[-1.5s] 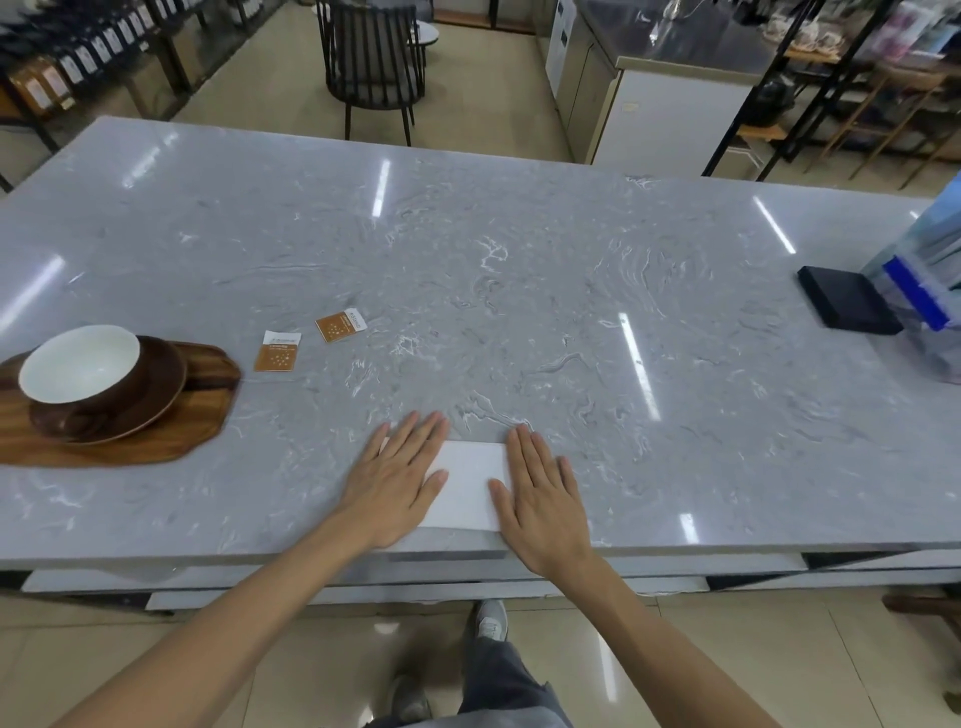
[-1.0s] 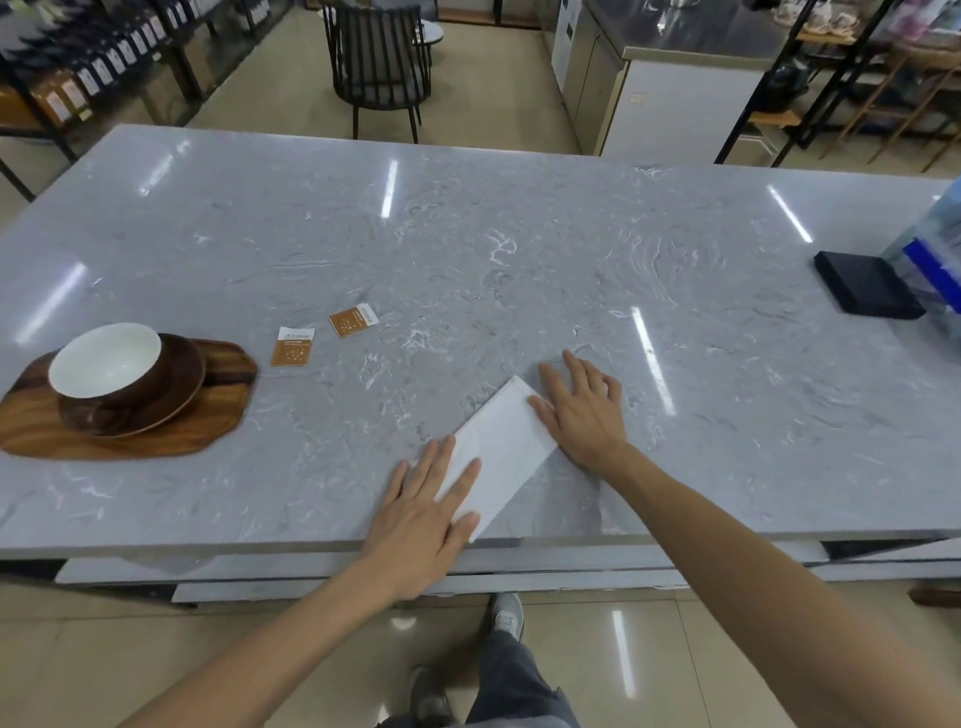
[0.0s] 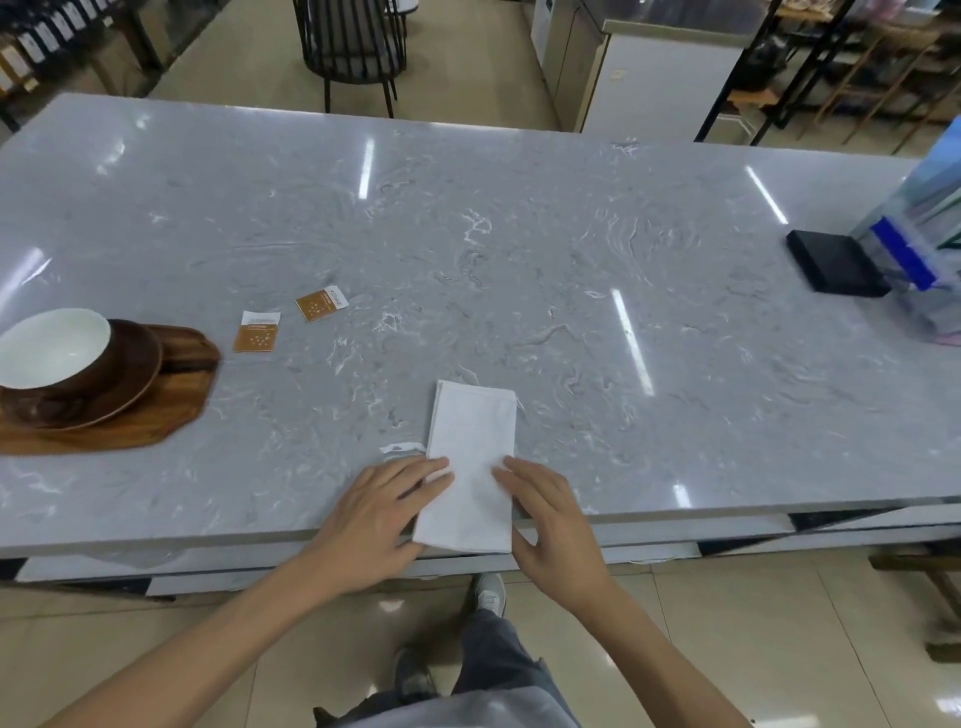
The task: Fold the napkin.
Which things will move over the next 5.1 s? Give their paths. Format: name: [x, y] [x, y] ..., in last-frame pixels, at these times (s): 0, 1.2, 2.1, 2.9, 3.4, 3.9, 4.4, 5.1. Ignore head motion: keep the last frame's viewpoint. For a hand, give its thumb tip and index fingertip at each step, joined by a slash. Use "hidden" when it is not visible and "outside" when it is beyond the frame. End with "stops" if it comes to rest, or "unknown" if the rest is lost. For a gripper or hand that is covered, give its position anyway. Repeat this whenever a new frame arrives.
white napkin: [468, 467] [482, 414] [477, 417] [470, 462] [469, 495] [458, 449] [452, 430] [449, 449]
left hand: [424, 541]/[446, 475] [447, 418]/[437, 424] [469, 415]/[461, 366] [477, 533]/[472, 435] [442, 505]/[461, 476] [443, 465]/[434, 417] [427, 430]/[429, 394] [412, 441]/[430, 422]
right hand: [504, 527]/[497, 474] [522, 426]/[516, 438] [490, 411]/[502, 370] [472, 509]/[483, 442] [489, 506]/[473, 481] [469, 459]/[493, 392] [481, 425]/[484, 400] [494, 440]/[472, 429]

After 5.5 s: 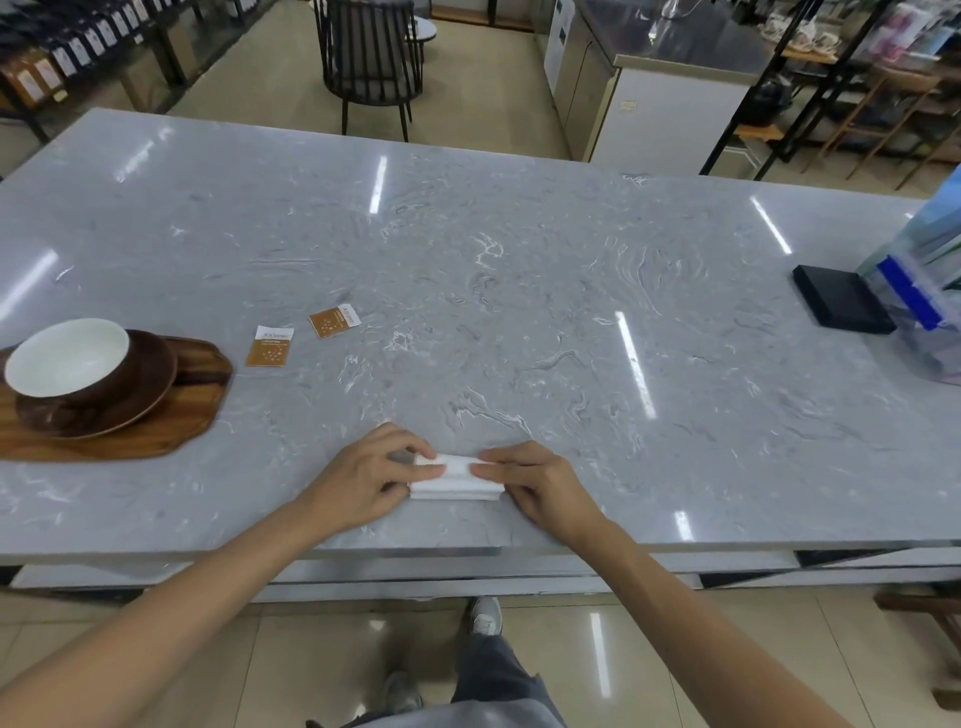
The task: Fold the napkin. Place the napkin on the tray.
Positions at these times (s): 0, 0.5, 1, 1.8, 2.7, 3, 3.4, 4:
white napkin: [456, 477] [457, 480] [453, 481] [411, 505] [84, 523] outside outside outside
left hand: [405, 478]/[447, 466] [437, 488]/[441, 468] [431, 487]/[438, 462] [390, 528]/[429, 508] [85, 552]/[98, 478] outside outside outside
right hand: [509, 473]/[481, 464] [481, 471]/[474, 462] [479, 491]/[479, 449] [435, 504]/[439, 457] [93, 451]/[119, 411] outside outside outside

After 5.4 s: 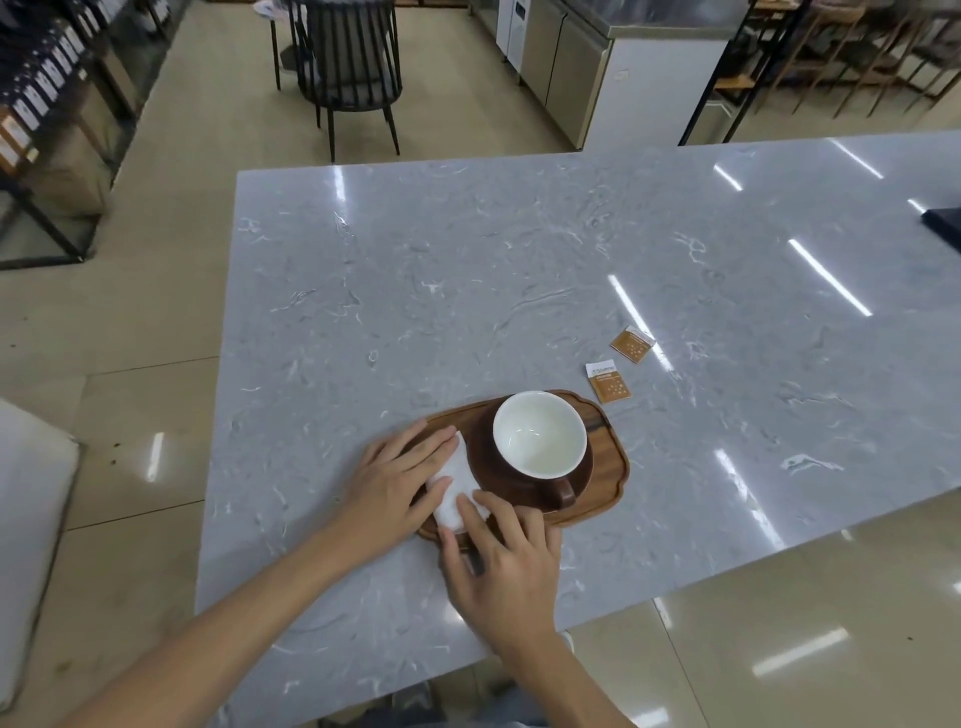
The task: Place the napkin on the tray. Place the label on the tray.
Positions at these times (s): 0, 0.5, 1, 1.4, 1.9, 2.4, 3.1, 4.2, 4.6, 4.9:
orange and white label: [607, 381] [607, 381] [607, 381] [607, 381] [601, 381] [623, 328] [605, 321] [653, 401] [628, 438] [604, 439]
orange and white label: [632, 344] [632, 344] [632, 344] [632, 344] [632, 344] [631, 345] [630, 346] [676, 401] [644, 431] [616, 433]
left hand: [443, 479]/[455, 439] [444, 481]/[458, 437] [454, 449]/[460, 404] [526, 349]/[534, 338] [575, 356]/[567, 347] [631, 326]/[626, 320] [611, 324]/[608, 314] [667, 418]/[672, 390] [642, 456]/[633, 428] [643, 490]/[625, 453]
right hand: [446, 533]/[461, 503] [452, 537]/[465, 509] [509, 507]/[509, 473] [636, 384]/[631, 380] [601, 381]/[612, 364] [636, 316]/[631, 321] [629, 349]/[635, 333] [677, 404]/[659, 361] [650, 420]/[638, 409] [623, 422]/[614, 413]

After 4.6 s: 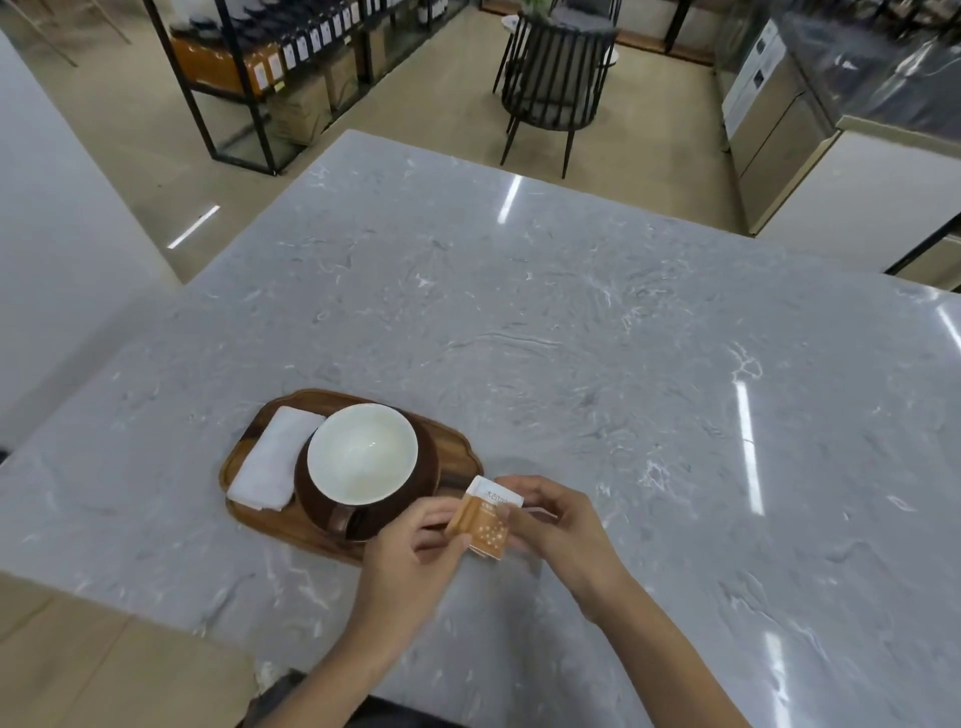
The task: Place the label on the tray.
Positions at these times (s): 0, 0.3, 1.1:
orange and white label: [466, 515] [453, 504] [443, 504]
orange and white label: [490, 518] [472, 505] [456, 501]
left hand: [468, 543]/[471, 505] [455, 581]/[459, 530] [437, 587]/[439, 535]
right hand: [501, 510]/[494, 491] [485, 498]/[484, 484] [460, 487]/[465, 469]

